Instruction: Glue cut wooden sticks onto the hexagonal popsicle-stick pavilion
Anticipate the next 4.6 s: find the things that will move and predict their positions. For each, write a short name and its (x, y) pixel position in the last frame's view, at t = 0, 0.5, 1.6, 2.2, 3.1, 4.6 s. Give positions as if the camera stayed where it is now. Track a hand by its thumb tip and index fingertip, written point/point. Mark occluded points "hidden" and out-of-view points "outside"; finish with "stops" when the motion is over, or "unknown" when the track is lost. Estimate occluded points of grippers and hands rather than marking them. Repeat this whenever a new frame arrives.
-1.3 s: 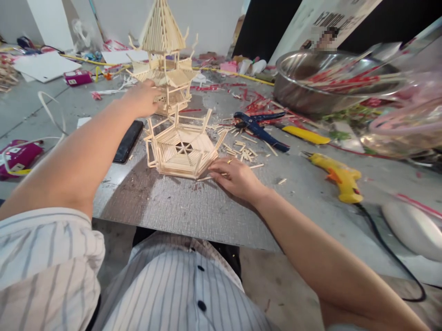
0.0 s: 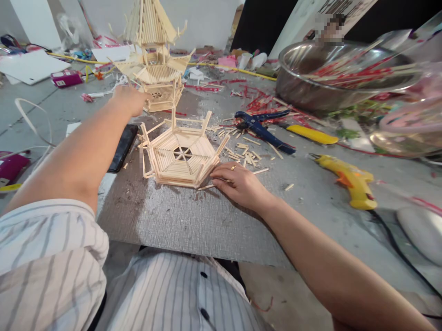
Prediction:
tiered wooden stick pavilion: (155, 64) (143, 66) (140, 69) stops
left hand: (140, 113)/(148, 102) (131, 113)/(135, 104) (136, 146)/(137, 148) (140, 154)/(142, 148) (144, 164)/(152, 148) (140, 165)/(147, 143)

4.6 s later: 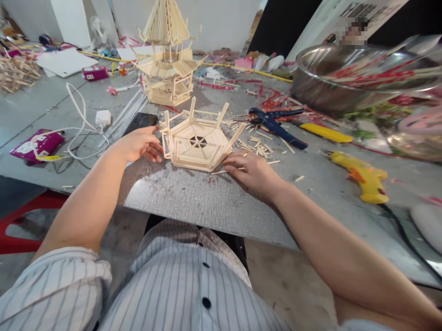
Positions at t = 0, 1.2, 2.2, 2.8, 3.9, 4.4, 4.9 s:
left hand: (159, 147)/(165, 130) (161, 144)/(166, 129) (162, 144)/(167, 130) (161, 144)/(169, 130) (125, 102)/(132, 107) (215, 199)/(210, 191) (211, 180)/(207, 172)
right hand: (226, 167)/(221, 169) (226, 166)/(221, 168) (225, 167)/(221, 168) (225, 169)/(221, 169) (260, 141)/(256, 145) (279, 140)/(275, 139) (256, 146)/(248, 147)

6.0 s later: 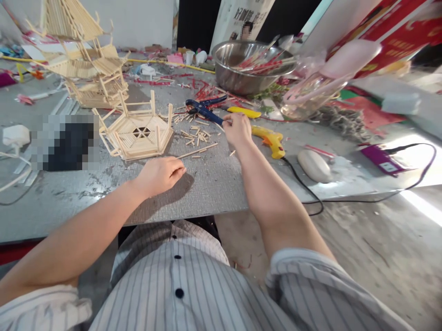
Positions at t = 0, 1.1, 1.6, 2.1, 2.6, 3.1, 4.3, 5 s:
blue pipe cutter: (204, 109) (204, 109) (204, 109) (204, 109) (204, 109) (204, 109) (220, 92) (208, 110)
right hand: (226, 122)/(221, 120) (214, 130)/(210, 130) (203, 134)/(199, 132) (198, 142)/(190, 135) (197, 141)/(190, 135) (192, 146)/(188, 140) (233, 108)/(228, 106) (223, 120)/(220, 119)

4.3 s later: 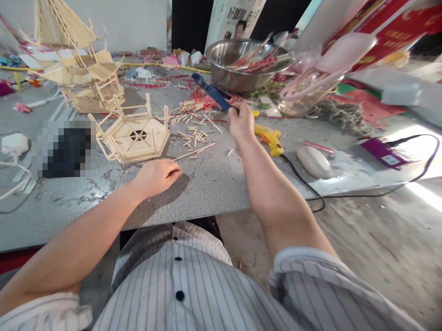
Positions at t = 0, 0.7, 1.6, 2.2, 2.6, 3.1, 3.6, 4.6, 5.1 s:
blue pipe cutter: (215, 93) (204, 111) (198, 112) (198, 112) (198, 112) (198, 112) (198, 112) (201, 111) (210, 99)
short wooden stick: hidden hidden hidden hidden (178, 149) (195, 135) (180, 153) (181, 163) (183, 162)
left hand: (179, 172)/(178, 175) (179, 172)/(179, 176) (179, 172)/(178, 175) (178, 168)/(179, 173) (175, 157)/(175, 162) (179, 165)/(176, 173) (178, 159)/(174, 164) (178, 168)/(171, 176) (180, 166)/(174, 174)
right hand: (229, 107)/(224, 106) (219, 120)/(217, 119) (197, 143)/(193, 144) (193, 129)/(189, 124) (173, 148)/(180, 144) (192, 132)/(197, 130) (180, 153)/(183, 148) (205, 125)/(207, 123) unknown

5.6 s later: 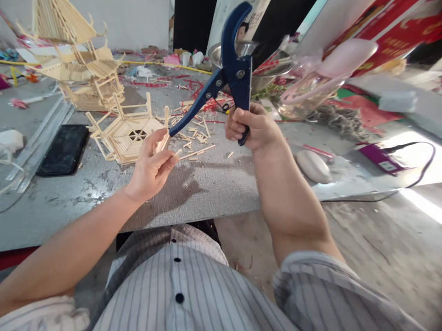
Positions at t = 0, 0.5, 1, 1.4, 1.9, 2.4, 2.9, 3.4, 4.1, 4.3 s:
blue pipe cutter: (233, 74) (224, 88) (220, 95) (250, 78) (241, 90) (242, 88) (238, 90) (211, 108) (193, 133) (192, 135)
short wooden stick: (178, 154) (179, 154) (195, 170) (183, 159) hidden hidden hidden (190, 125) (180, 132) (180, 132)
left hand: (175, 159)/(176, 161) (176, 157)/(172, 165) (190, 173)/(187, 181) (184, 164)/(180, 170) (189, 154)/(185, 157) (191, 150)/(186, 153) (188, 143)/(186, 152) (188, 132)/(195, 134) (177, 139)/(180, 145) (176, 139)/(178, 148)
right hand: (232, 110)/(239, 122) (228, 128)/(215, 129) (203, 143)/(192, 139) (229, 109)/(213, 120) (224, 108)/(219, 117) (221, 108)/(218, 115) (214, 117)/(215, 118) (211, 137)/(205, 120) (204, 150)/(191, 131) (203, 151)/(190, 133)

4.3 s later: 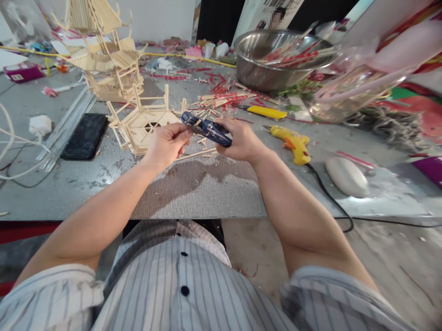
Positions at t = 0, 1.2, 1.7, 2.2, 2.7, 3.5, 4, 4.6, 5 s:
right hand: (217, 147)/(205, 127) (218, 147)/(211, 138) (218, 147)/(209, 135) (218, 149)/(207, 134) (216, 149)/(206, 136) (216, 148)/(212, 143) stops

